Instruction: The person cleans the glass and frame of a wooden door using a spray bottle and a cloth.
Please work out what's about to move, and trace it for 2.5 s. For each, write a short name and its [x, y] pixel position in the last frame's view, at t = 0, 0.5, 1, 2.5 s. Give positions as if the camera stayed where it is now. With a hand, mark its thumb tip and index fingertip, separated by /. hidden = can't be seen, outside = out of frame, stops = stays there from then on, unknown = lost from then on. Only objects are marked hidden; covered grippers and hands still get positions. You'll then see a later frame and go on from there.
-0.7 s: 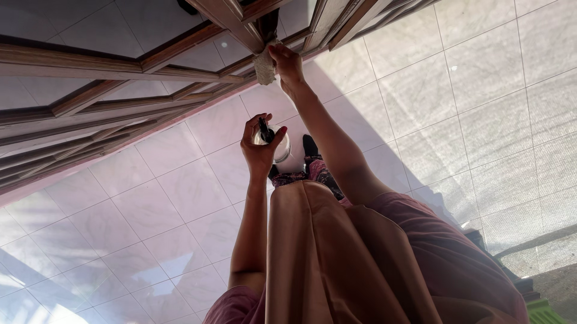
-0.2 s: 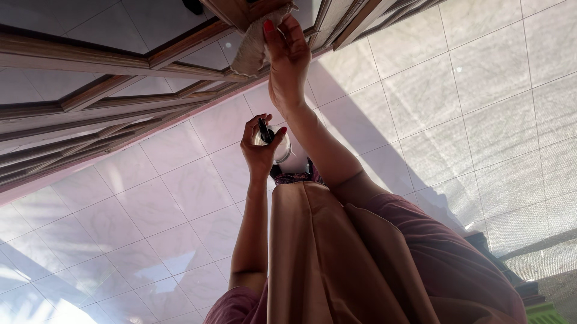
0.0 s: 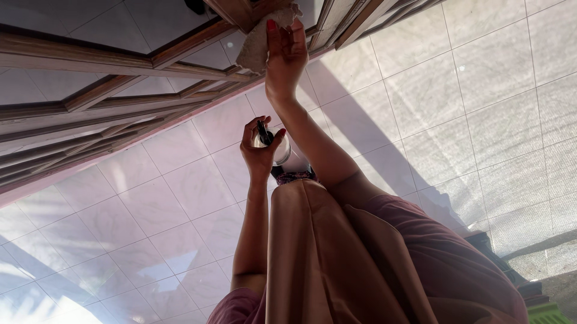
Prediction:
beige cleaning cloth: [260, 42] [281, 47] [283, 45] [297, 37]
right hand: [274, 30]/[281, 15] [288, 38]/[294, 32] [293, 36]/[299, 30] [308, 28]/[309, 26]

